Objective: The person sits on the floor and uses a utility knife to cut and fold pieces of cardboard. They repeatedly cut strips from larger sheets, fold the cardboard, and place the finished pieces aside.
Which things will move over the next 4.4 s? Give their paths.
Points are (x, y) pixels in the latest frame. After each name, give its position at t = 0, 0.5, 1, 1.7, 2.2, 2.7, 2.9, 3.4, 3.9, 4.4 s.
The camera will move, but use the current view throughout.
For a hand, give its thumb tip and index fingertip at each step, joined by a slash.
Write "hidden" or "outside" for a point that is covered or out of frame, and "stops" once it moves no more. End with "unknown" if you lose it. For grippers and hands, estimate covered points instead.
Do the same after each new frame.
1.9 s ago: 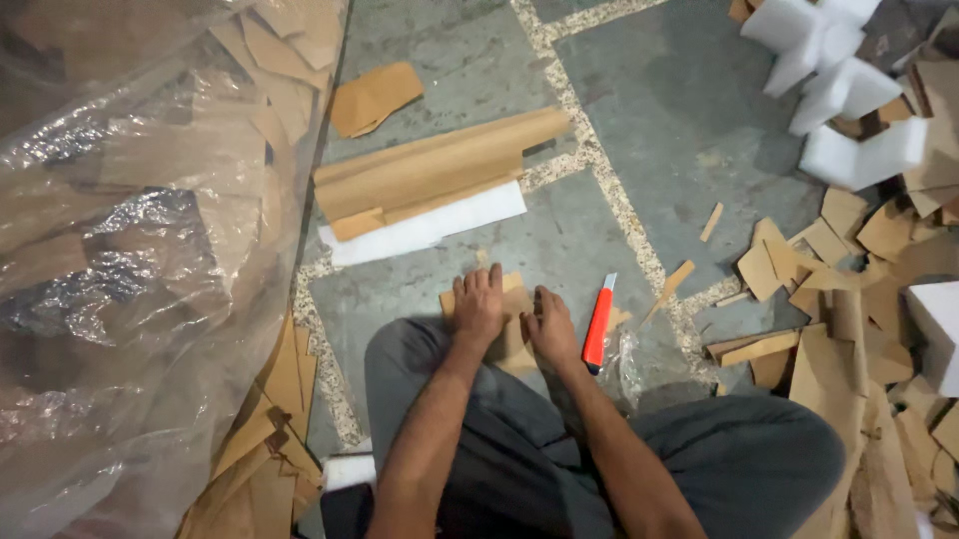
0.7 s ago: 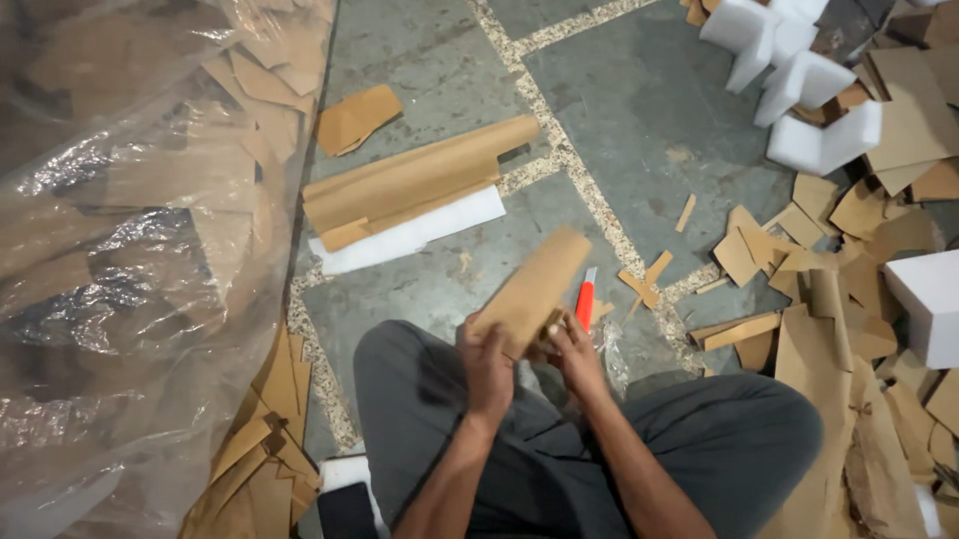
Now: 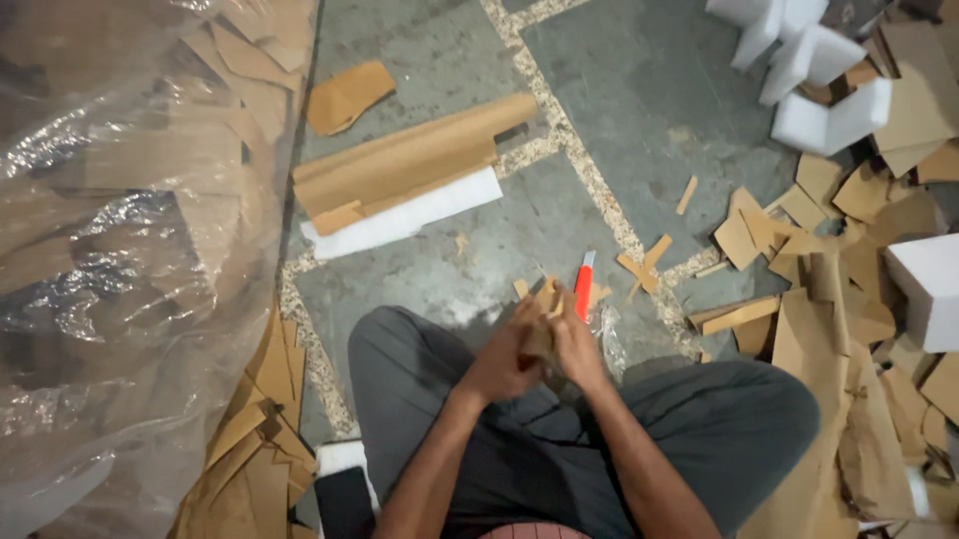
L-shaped cardboard piece: (538, 322) (525, 315) (554, 311) (525, 309) (525, 304) (542, 308) (543, 308) (550, 318) (541, 316) (530, 327)
left hand: (541, 364)/(538, 312) (484, 311)/(499, 306) (513, 329)/(523, 312) (489, 298)/(527, 292) (496, 299)/(530, 291) (526, 309)/(535, 303) (529, 307)/(538, 301) (537, 309)/(546, 309) (525, 311)/(533, 309) (516, 319)/(520, 326)
right hand: (557, 319)/(559, 286) (552, 314)/(557, 298) (575, 313)/(579, 296) (554, 343)/(540, 310) (527, 376)/(535, 310) (581, 305)/(573, 292) (575, 300)/(567, 305) (579, 301)/(567, 309) (573, 317)/(568, 332) (564, 332)/(557, 329)

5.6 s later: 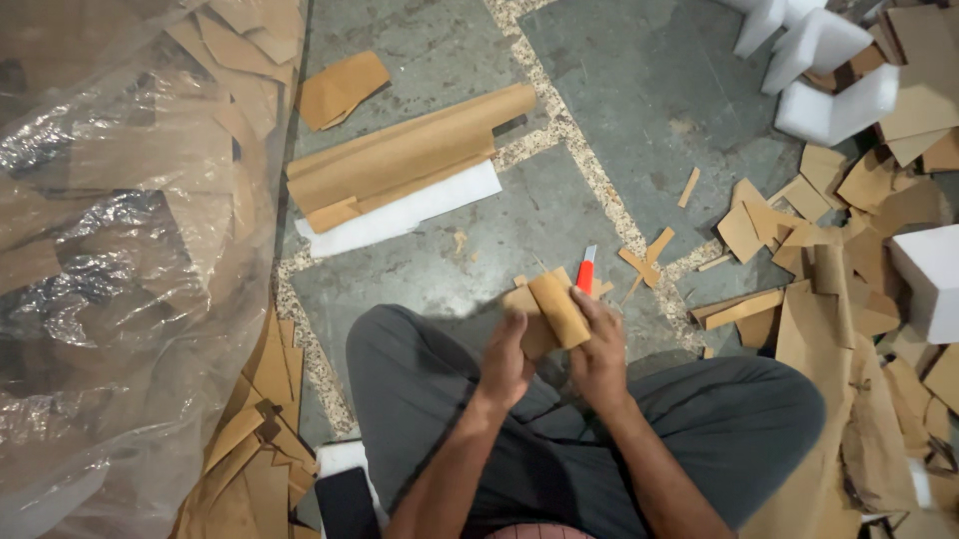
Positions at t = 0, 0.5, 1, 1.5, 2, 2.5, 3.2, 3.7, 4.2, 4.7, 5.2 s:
L-shaped cardboard piece: (545, 311) (531, 304) (537, 301) (557, 321) (561, 338) (548, 325) (526, 309) (545, 340) (520, 313) (520, 309) (842, 128)
left hand: (516, 313)/(536, 294) (483, 304)/(527, 286) (511, 304)/(534, 294) (526, 310)/(534, 313) (544, 323)/(541, 320) (528, 316)/(525, 317) (498, 308)/(502, 304) (522, 321)/(526, 319) (497, 305)/(503, 303) (489, 305)/(491, 300) (482, 307)/(484, 300)
right hand: (574, 337)/(566, 312) (532, 362)/(520, 319) (538, 360)/(525, 321) (587, 311)/(582, 294) (592, 309)/(584, 326) (570, 308)/(567, 323) (555, 330)/(557, 344) (572, 308)/(575, 324) (545, 322)/(554, 341) (551, 318)/(543, 311) (906, 220)/(876, 221)

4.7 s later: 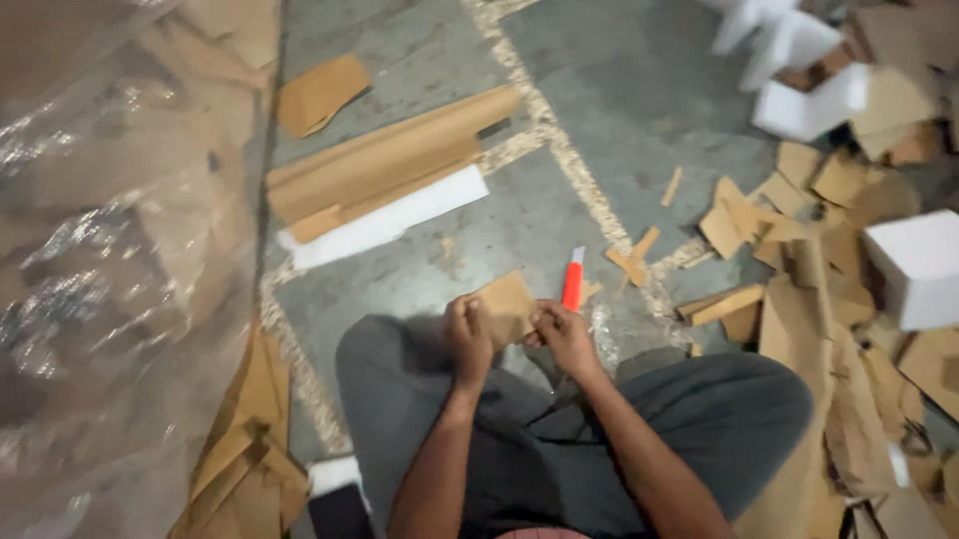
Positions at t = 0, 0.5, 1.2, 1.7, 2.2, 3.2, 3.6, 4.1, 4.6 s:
red utility knife: (572, 284) (572, 284) (572, 284) (572, 284) (572, 284) (587, 292) (576, 270) (516, 282) (526, 242)
L-shaped cardboard piece: (503, 307) (806, 118) hidden hidden hidden hidden hidden hidden hidden
long brown cardboard sheet: (388, 160) (388, 160) (388, 160) (401, 164) (390, 181) (470, 284) (477, 289) (466, 287) (466, 284)
left hand: (472, 304)/(474, 299) (465, 306)/(467, 299) (442, 255)/(427, 236) (411, 213)/(400, 176) (404, 229)/(404, 222) (490, 299)/(474, 292) (498, 330)/(487, 270) stops
right hand: (535, 314)/(527, 308) (867, 204)/(840, 206) (536, 335)/(532, 312) (525, 333)/(525, 314) (521, 323)/(520, 306) (584, 307)/(598, 305) (577, 296)/(575, 289) (525, 303)/(529, 284) (537, 264)/(539, 239)

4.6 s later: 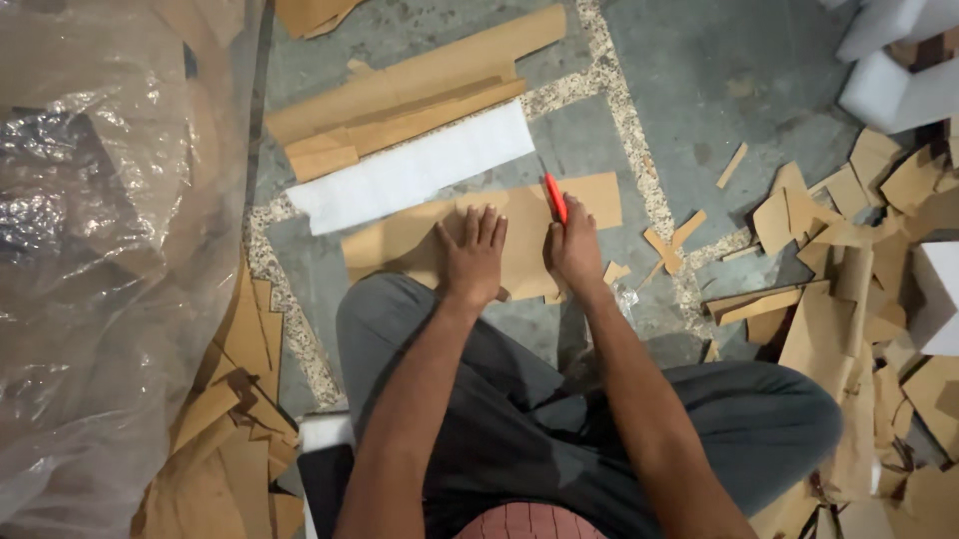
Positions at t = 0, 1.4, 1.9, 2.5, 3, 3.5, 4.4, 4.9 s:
red utility knife: (556, 199) (529, 214) (536, 236) (542, 268) (548, 302) (558, 334) stops
long brown cardboard sheet: (479, 240) (482, 223) (480, 223) (482, 225) (484, 228) (489, 230) (421, 227) (451, 231)
L-shaped cardboard piece: hidden hidden hidden hidden hidden hidden (473, 210) (574, 200)
left hand: (504, 284)/(503, 212) (508, 279)/(503, 199) (511, 275)/(502, 192) (509, 277)/(504, 191) (510, 279)/(506, 195) (516, 282)/(509, 202) (507, 276)/(500, 211) (517, 281)/(510, 200)
right hand: (558, 224)/(567, 195) (531, 257)/(530, 210) (539, 279)/(540, 232) (545, 312)/(545, 267) (552, 349)/(550, 300) (572, 282)/(592, 258) (498, 245)/(494, 228) (577, 210)/(577, 227)

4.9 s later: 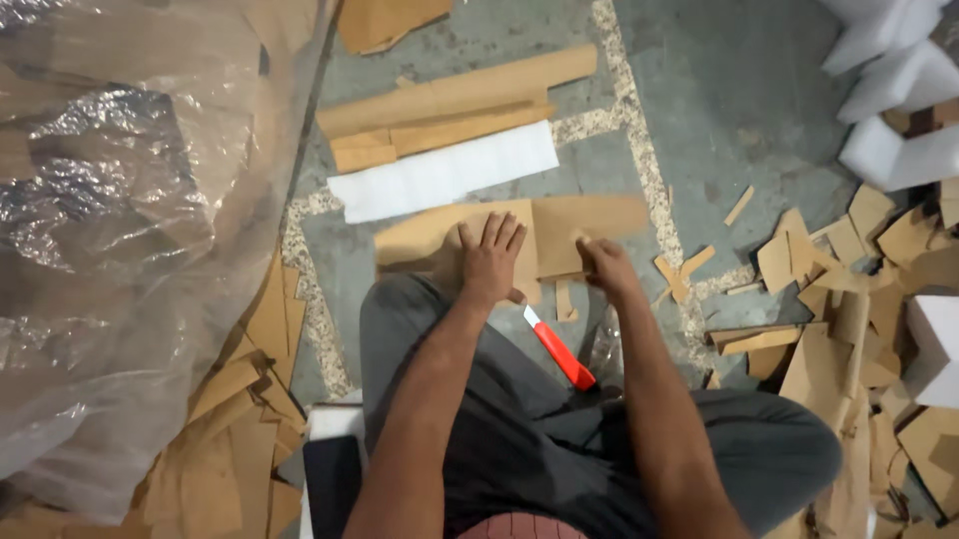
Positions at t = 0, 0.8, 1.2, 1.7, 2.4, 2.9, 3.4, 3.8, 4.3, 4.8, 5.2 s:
long brown cardboard sheet: (465, 249) (455, 251) (456, 246) (493, 304) stops
L-shaped cardboard piece: (581, 229) (583, 220) (608, 230) (565, 328) (560, 331) (552, 316) (538, 314) (539, 312) (563, 334) (577, 337) (564, 332)
left hand: (522, 302)/(522, 225) (521, 307)/(522, 227) (516, 299)/(518, 224) (525, 346)/(545, 323) (522, 311)/(522, 298) (517, 319)/(532, 304) (505, 324)/(535, 317) (529, 334)/(546, 339) (543, 353)/(545, 363) (557, 355)/(556, 351) (548, 349)/(543, 353)
right hand: (583, 239)/(583, 256) (590, 226)/(595, 242) (622, 235)/(621, 230) (580, 313)/(576, 301) (593, 335)/(600, 310) (581, 338)/(592, 318) (537, 376)/(563, 322) (523, 396)/(554, 321) (609, 328)/(602, 322) (610, 329)/(600, 339) (593, 337)/(583, 355)

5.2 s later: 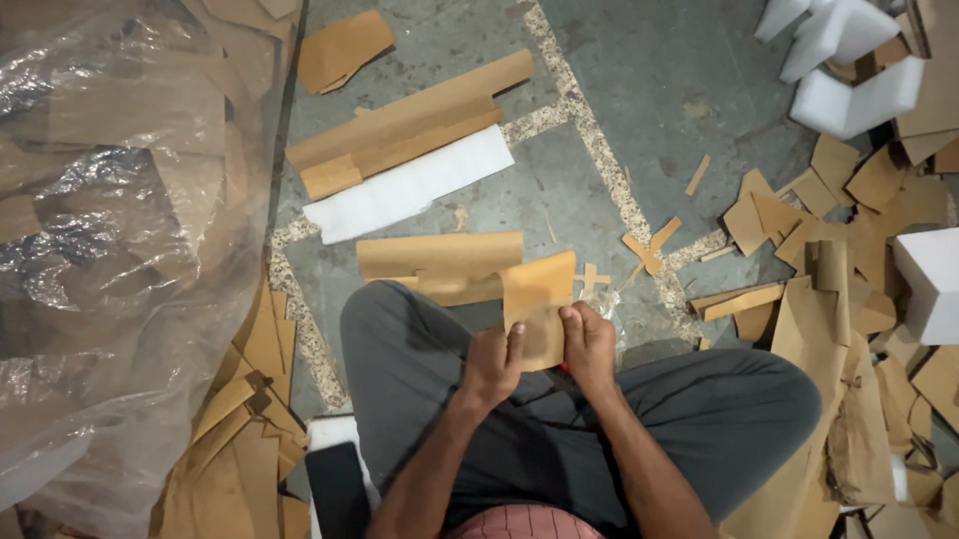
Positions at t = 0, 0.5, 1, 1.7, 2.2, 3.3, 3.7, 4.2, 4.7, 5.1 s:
L-shaped cardboard piece: (538, 308) (515, 292) (544, 326) (548, 314) (529, 329) (536, 330) (551, 342) (551, 336) (544, 327) (550, 332)
left hand: (522, 323)/(522, 332) (499, 308)/(506, 312) (523, 334)/(528, 334) (515, 327)/(530, 315) (503, 325)/(519, 316) (516, 322)/(525, 340) (535, 334)/(545, 355) (534, 325)/(538, 315) (525, 320)/(524, 339) (530, 324)/(529, 324)
right hand: (567, 309)/(563, 330) (555, 331)/(553, 352) (571, 323)/(560, 319) (571, 322)/(569, 308) (541, 357)/(535, 319) (585, 326)/(576, 292) (583, 312)/(569, 323) (586, 300)/(585, 315) (577, 305)/(576, 324) (582, 300)/(577, 313)

